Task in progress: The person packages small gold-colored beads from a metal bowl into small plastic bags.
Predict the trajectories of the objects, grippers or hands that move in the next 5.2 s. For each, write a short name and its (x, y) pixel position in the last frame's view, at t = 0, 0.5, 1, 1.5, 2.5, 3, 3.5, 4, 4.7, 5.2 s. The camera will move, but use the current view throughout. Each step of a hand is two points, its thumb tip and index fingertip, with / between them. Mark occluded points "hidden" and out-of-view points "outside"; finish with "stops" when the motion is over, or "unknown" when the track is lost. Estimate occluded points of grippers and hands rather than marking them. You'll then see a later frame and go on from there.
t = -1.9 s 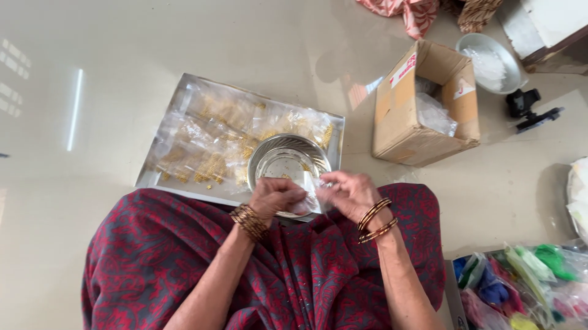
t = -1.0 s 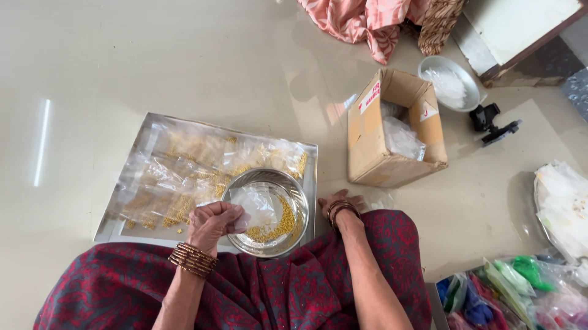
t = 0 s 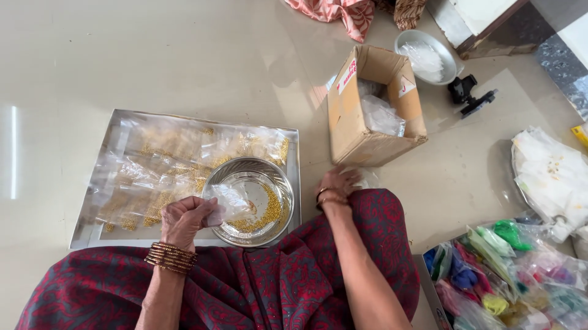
bunch of empty clear plastic bags: (226, 204) (226, 201) (232, 201) (238, 205) (161, 190) (170, 191) (167, 202) (163, 218) stops
small clear plastic bag: (366, 178) (331, 173) (290, 168) (259, 199) (271, 199) (275, 199) (266, 200) (264, 221) (252, 213) (255, 217)
left hand: (213, 199)/(214, 207) (213, 197)/(212, 205) (223, 198)/(221, 204) (237, 204)/(235, 207) (159, 197)/(141, 176) (173, 199)/(162, 191) (182, 193)/(181, 193) (243, 218)/(246, 220) (247, 205)/(243, 215) (249, 209)/(247, 217)
right hand: (328, 177)/(348, 165) (314, 168)/(316, 173) (318, 177)/(312, 166) (272, 195)/(270, 185) (281, 200)/(282, 190) (286, 199)/(282, 180) (281, 195)/(275, 191) (273, 192)/(273, 193) (247, 218)/(258, 205) (252, 216)/(257, 214)

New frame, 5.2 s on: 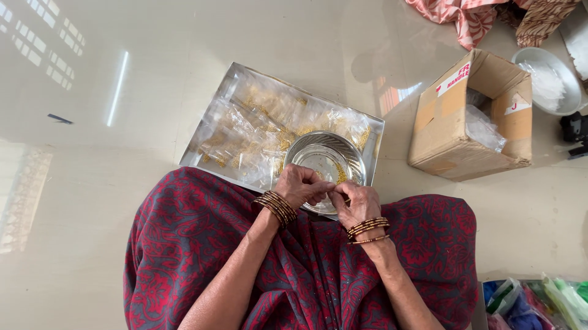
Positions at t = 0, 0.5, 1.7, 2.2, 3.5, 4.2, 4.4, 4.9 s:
round steel bowl: (324, 170) (324, 170) (324, 170) (324, 170) (338, 174) (346, 169) stops
small clear plastic bag: (329, 194) (331, 188) (329, 177) (316, 173) (310, 174) (306, 167) (304, 169) (293, 161)
left hand: (331, 184)/(325, 191) (331, 178)/(334, 167) (311, 171)/(323, 163) (294, 154)/(305, 153) (287, 155)/(297, 154) (286, 152)/(295, 149) (283, 152)/(291, 149) (275, 147)/(284, 143)
right hand: (331, 192)/(335, 191) (336, 182)/(339, 183) (396, 192)/(397, 187) (382, 207)/(384, 173) (361, 182)/(364, 181) (388, 174)/(383, 149) (383, 177)/(380, 158) (363, 220)/(362, 219)

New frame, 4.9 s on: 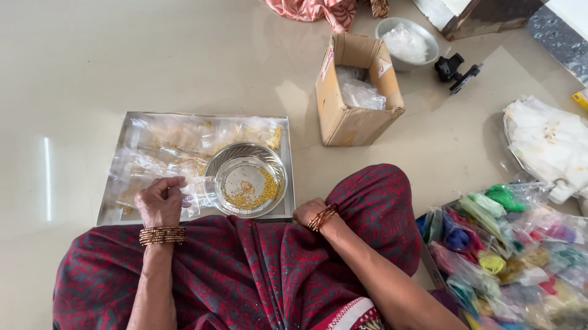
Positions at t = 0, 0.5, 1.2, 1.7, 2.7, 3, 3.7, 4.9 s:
round steel bowl: (245, 180) (245, 180) (245, 180) (245, 180) (233, 179) (213, 178) (200, 175) (244, 182)
handful of gold beads: hidden hidden hidden hidden (228, 196) (228, 196) (228, 196) (238, 206)
left hand: (174, 185)/(183, 178) (181, 187)/(190, 182) (184, 189)/(192, 182) (171, 186)/(181, 174) (168, 165)/(167, 166) (187, 168)/(187, 167) (172, 168)/(173, 165) (220, 154)/(211, 165)
right hand: (300, 217)/(301, 216) (301, 203)/(307, 198) (288, 185)/(286, 172) (299, 179)/(303, 158) (268, 162)/(274, 159) (256, 163)/(260, 163) (252, 164)/(243, 158) (230, 194)/(230, 198)

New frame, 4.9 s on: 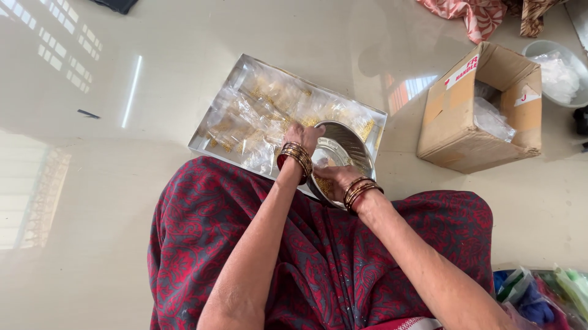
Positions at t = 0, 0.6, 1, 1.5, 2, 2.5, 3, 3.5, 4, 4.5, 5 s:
round steel bowl: (338, 163) (326, 165) stops
handful of gold beads: (326, 183) (338, 171) (365, 151) (349, 161) (342, 167) (338, 158) (337, 159) (334, 162) (330, 164) hidden hidden
left hand: (322, 127)/(306, 134) (301, 139)/(294, 151) (287, 133)/(286, 126) (317, 167)/(321, 157) (325, 174)/(325, 167) (326, 179)/(327, 170) (326, 179)/(328, 168) (328, 172)/(329, 166) (327, 171)/(330, 162) (326, 165)/(329, 154) (321, 160)/(327, 148)
right hand: (319, 169)/(315, 173) (338, 159)/(336, 162) (367, 135)/(362, 141) (353, 147)/(348, 152) (342, 156)/(339, 157) (340, 163)/(338, 160) (337, 164)/(336, 159) (338, 163)/(336, 159) (338, 161)/(334, 158) (336, 161)/(330, 153) (332, 160)/(335, 164)

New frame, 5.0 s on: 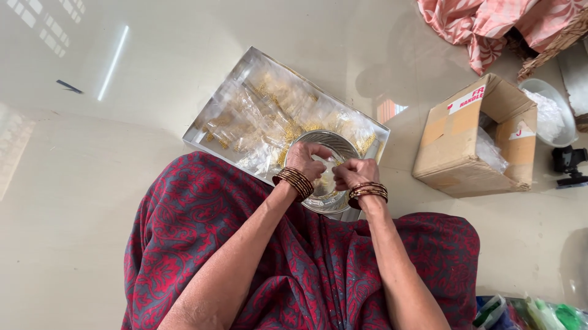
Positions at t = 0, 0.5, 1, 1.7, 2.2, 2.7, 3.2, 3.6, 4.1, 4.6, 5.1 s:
small clear plastic bag: (325, 179) (320, 184) (323, 181) (331, 170) (330, 168) (333, 168) (335, 169) (345, 179) (421, 172) (431, 187) (393, 152)
handful of gold beads: hidden hidden (322, 179) (326, 173) (331, 172) (332, 178) (331, 180) (332, 189) (391, 176) (396, 189) (374, 154)
left hand: (322, 166)/(330, 154) (324, 163)/(327, 152) (325, 149)/(323, 146) (325, 150)/(325, 150) (316, 137)/(327, 147) (331, 155)/(331, 151) (334, 161)/(324, 154) (337, 180)/(333, 178) (260, 147)/(258, 137) (262, 169)/(257, 157) (259, 156)/(258, 145)
right hand: (334, 167)/(336, 172) (321, 192)/(324, 172) (336, 177)/(335, 176) (345, 177)/(346, 173) (354, 172)/(353, 172) (360, 168)/(358, 169) (354, 168)/(356, 168) (354, 177)/(355, 165) (405, 177)/(407, 178) (415, 184)/(413, 183) (390, 152)/(389, 149)

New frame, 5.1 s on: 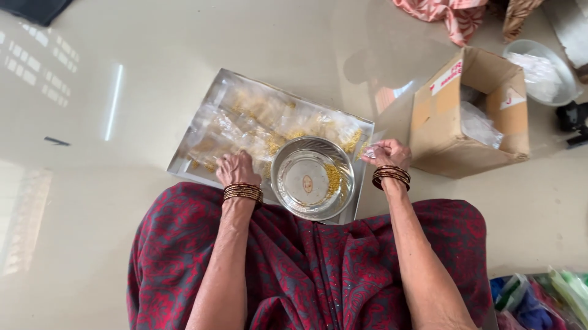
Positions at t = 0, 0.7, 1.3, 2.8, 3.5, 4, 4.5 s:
small clear plastic bag: hidden hidden hidden (323, 190) (327, 176) (325, 187) (325, 188)
left hand: (249, 175)/(246, 164) (237, 180)/(226, 162) (237, 161)/(238, 159) (302, 170)/(307, 179) (329, 193)/(328, 190) (321, 186)/(315, 186) (321, 180)/(318, 183)
right hand: (377, 145)/(375, 143) (386, 168)/(386, 167) (344, 179)/(343, 177) (338, 187)/(343, 193) (326, 184)/(329, 183) (335, 184)/(338, 178) (338, 181)/(338, 178)

